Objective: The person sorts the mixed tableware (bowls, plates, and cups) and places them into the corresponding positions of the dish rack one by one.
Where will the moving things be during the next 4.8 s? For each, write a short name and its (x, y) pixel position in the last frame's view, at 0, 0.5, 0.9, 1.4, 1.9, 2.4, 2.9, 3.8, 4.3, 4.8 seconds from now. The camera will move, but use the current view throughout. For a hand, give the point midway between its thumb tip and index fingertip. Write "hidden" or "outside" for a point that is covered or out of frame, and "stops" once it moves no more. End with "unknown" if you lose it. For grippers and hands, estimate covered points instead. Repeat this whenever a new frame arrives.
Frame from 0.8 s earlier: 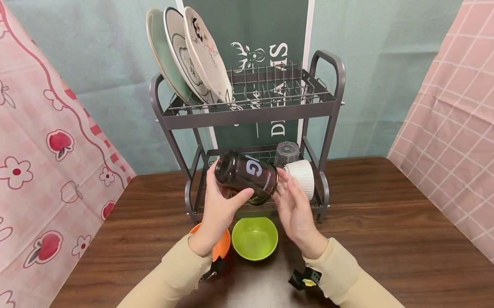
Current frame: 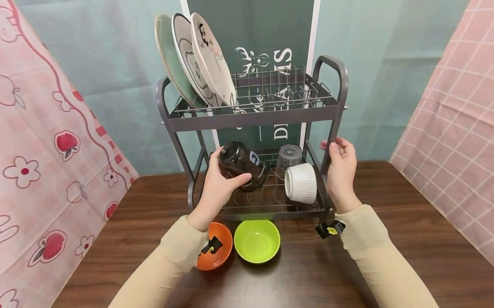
dark glass cup with lettering: (244, 166) (250, 158) (252, 151) (255, 153) (256, 157) stops
left hand: (242, 159) (250, 151) (254, 144) (258, 148) (258, 152) (259, 154) (259, 155) (258, 148) unknown

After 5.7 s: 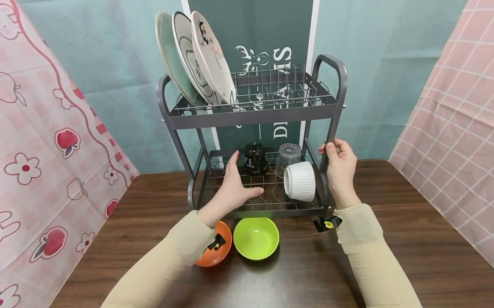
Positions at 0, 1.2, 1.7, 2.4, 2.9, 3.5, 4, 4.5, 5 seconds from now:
orange bowl: (211, 243) (211, 243) (211, 243) (212, 239) (212, 239) (215, 240) (231, 237) (239, 237) (242, 232)
left hand: (254, 171) (220, 232) (208, 240) (213, 243) (214, 243) (217, 245) (233, 241) (238, 239) (240, 238)
right hand: (334, 141) (333, 140) (333, 140) (333, 140) (334, 140) (311, 163) (254, 220) (255, 233) (257, 230)

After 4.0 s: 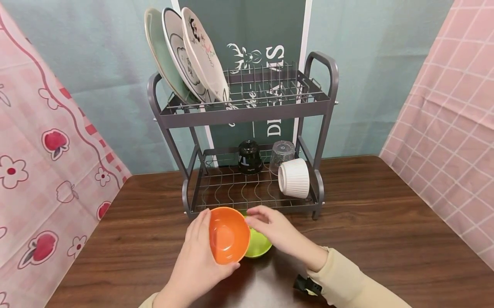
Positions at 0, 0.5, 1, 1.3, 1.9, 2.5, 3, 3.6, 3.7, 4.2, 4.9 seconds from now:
orange bowl: (227, 235) (234, 235) (237, 229) (239, 227) (232, 221) (244, 201) (251, 187) (255, 181) (256, 182) (260, 180) (263, 180)
left hand: (229, 240) (233, 237) (235, 235) (240, 232) (233, 224) (246, 201) (255, 186) (263, 181) (264, 180) (268, 180) (269, 180)
right hand: (250, 218) (251, 230) (252, 227) (254, 222) (319, 158) (323, 147) stops

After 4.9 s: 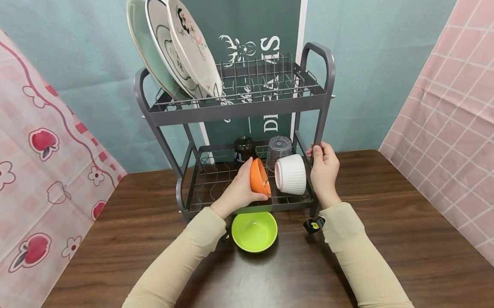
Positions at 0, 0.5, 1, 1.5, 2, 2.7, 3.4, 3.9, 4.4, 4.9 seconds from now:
lime green bowl: (254, 232) (254, 232) (254, 232) (254, 232) (254, 232) (254, 232) (252, 233) (253, 235) (251, 243) (243, 237)
left hand: (265, 178) (261, 179) (256, 186) (251, 203) (241, 239) (240, 241) (245, 237) (248, 239) (248, 246) (240, 235)
right hand: (321, 144) (320, 144) (321, 144) (321, 144) (321, 146) (314, 186) (281, 235) (279, 238) (277, 247) (268, 244)

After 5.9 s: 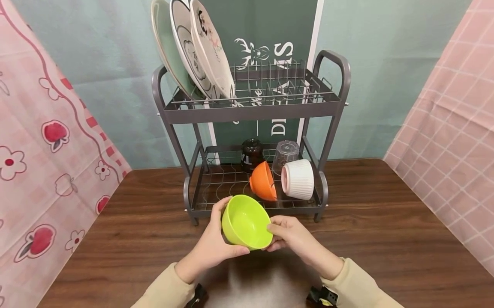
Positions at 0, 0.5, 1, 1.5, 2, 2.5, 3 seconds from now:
lime green bowl: (247, 222) (234, 199) (225, 181) (229, 181) (233, 181) (237, 182) hidden
left hand: (244, 223) (231, 202) (229, 182) (238, 181) (242, 182) (245, 182) unknown
right hand: (268, 231) (303, 185) (340, 149) (333, 144) stops

